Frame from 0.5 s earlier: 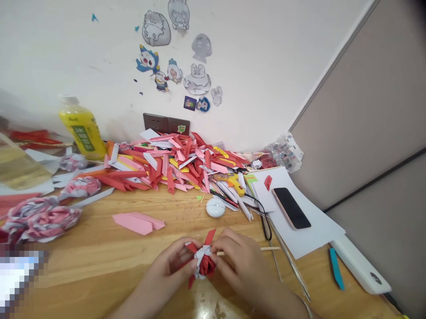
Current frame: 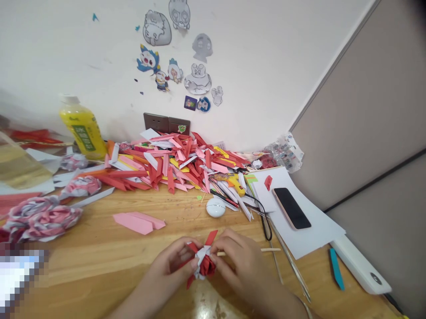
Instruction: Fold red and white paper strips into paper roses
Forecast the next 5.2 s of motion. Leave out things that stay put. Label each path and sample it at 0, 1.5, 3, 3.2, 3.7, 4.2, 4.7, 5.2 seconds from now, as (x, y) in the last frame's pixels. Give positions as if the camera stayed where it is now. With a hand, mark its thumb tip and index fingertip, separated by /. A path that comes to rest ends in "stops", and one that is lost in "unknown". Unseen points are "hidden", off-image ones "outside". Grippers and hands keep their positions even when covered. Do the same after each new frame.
red and white paper rose: (204, 261) (203, 262) (201, 252) (200, 251) (204, 251) (203, 251) stops
wooden skewer: (264, 250) (265, 246) (272, 245) (269, 249) (268, 254) (263, 255) (264, 251) (264, 255)
left hand: (204, 260)/(205, 257) (204, 254)/(204, 256) (197, 247)/(197, 243) (194, 246)/(195, 240) (199, 252)/(195, 248) (197, 251)/(192, 246) (194, 248)/(192, 241) (196, 248)/(191, 241)
right hand: (213, 254)/(211, 260) (214, 254)/(212, 258) (221, 245)/(216, 246) (216, 248)/(214, 249) (218, 247)/(216, 255) (222, 257)/(210, 242) (225, 257)/(208, 237) (218, 248)/(213, 253)

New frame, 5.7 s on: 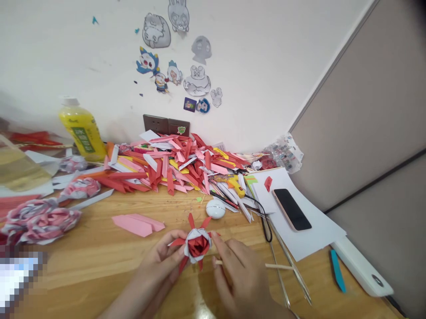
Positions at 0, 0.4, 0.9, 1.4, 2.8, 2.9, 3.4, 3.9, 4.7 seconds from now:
red and white paper rose: (198, 245) (197, 240) (194, 244) (187, 239) (205, 290) (206, 290) (207, 292) (207, 291) (198, 284)
wooden skewer: (267, 266) (259, 261) (256, 260) (260, 253) (256, 249) stops
left hand: (192, 246)/(189, 239) (190, 242)/(192, 228) (199, 258)/(192, 239) (196, 248)/(188, 234) (199, 265)/(199, 269) (198, 267)/(195, 273) (199, 272)/(197, 287) (199, 270)/(195, 283) (189, 269)/(189, 291)
right hand: (219, 260)/(208, 235) (214, 259)/(203, 231) (214, 264)/(199, 237) (224, 229)/(214, 218) (196, 265)/(197, 262) (197, 268)/(199, 266) (202, 276)/(206, 277) (196, 269)/(203, 276) (203, 261)/(196, 272)

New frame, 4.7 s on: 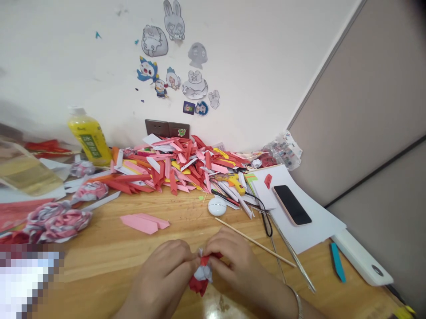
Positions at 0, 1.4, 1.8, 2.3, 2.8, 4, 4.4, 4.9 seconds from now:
red and white paper rose: (202, 274) (199, 269) (202, 276) (198, 283) (199, 282) (192, 309) (198, 284) (198, 281)
left hand: (194, 261)/(194, 281) (196, 251)/(199, 261) (195, 256)/(191, 273) (204, 257)/(192, 262) (201, 251)/(191, 261) (201, 247)/(188, 264) (201, 254)/(192, 265) (204, 257)/(193, 260)
right hand: (206, 253)/(200, 263) (205, 249)/(201, 261) (208, 253)/(205, 265) (202, 257)/(199, 271) (209, 261)/(189, 272) (200, 289)/(185, 305) (207, 259)/(190, 272) (205, 257)/(197, 263)

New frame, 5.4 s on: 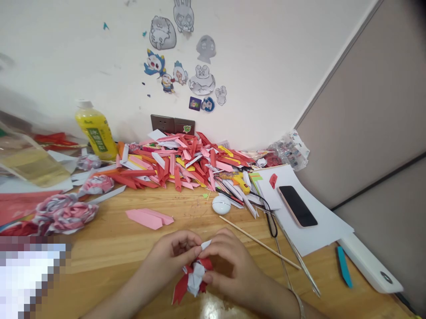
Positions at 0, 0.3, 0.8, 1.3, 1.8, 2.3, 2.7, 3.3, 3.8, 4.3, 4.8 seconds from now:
red and white paper rose: (196, 276) (193, 276) (194, 267) (208, 271) (210, 262) (214, 256) (209, 272) (207, 292) (204, 289) (206, 285) (206, 286)
left hand: (209, 251)/(201, 253) (207, 246)/(199, 253) (203, 237)/(195, 248) (201, 246)/(199, 257) (204, 253)/(211, 250) (198, 268)/(223, 247) (205, 264)/(211, 264) (208, 265)/(202, 279) (200, 261)/(194, 277) (198, 260)/(194, 277) (199, 263)/(199, 269)
right hand: (202, 285)/(197, 264) (199, 280)/(194, 262) (201, 285)/(193, 255) (221, 243)/(214, 242) (213, 249)/(212, 247) (218, 248)/(217, 249) (208, 261)/(213, 262) (199, 271)/(215, 275) (204, 268)/(211, 272) (203, 264)/(208, 270) (202, 261)/(205, 269)

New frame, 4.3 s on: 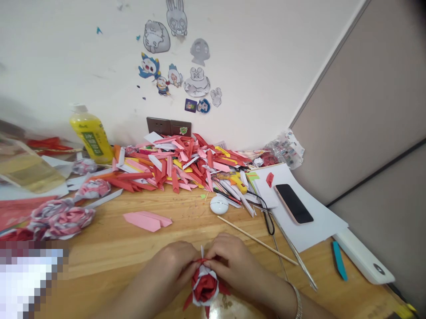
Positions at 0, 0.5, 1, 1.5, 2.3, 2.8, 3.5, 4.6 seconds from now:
red and white paper rose: (205, 284) (206, 285) (206, 281) (204, 281) (206, 265) (209, 263) (207, 277) (207, 281)
left hand: (197, 260)/(194, 277) (198, 263)/(198, 269) (205, 253)/(196, 260) (204, 250)/(194, 257) (200, 243)/(197, 250) (205, 256)/(211, 246) (206, 257)/(202, 268) (197, 263)/(198, 276)
right hand: (202, 264)/(206, 269) (201, 261)/(204, 268) (203, 262)/(200, 271) (211, 273)/(194, 277) (211, 244)/(209, 238) (210, 249)/(211, 244) (205, 260)/(209, 259) (208, 263)/(207, 268)

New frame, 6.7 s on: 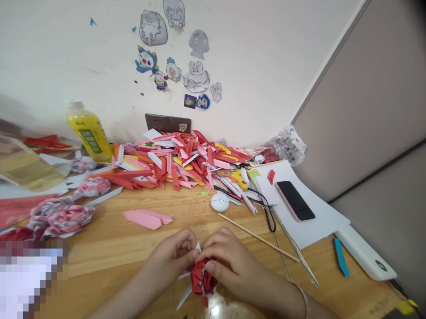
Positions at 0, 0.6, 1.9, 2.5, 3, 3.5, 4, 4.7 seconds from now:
red and white paper rose: (203, 277) (205, 274) (211, 260) (209, 265) (208, 269) (209, 270) (210, 275) (210, 285)
left hand: (208, 250)/(193, 255) (207, 246)/(194, 253) (205, 253)/(213, 247) (203, 254)/(207, 257) (203, 255)/(206, 258) (204, 256)/(204, 261) (206, 257)/(206, 257) (208, 262)/(206, 268)
right hand: (205, 261)/(195, 270) (211, 258)/(204, 276) (212, 246)/(210, 244) (207, 254)/(209, 252) (207, 256)/(210, 254) (206, 258)/(210, 258) (207, 254)/(214, 254) (204, 258)/(213, 256)

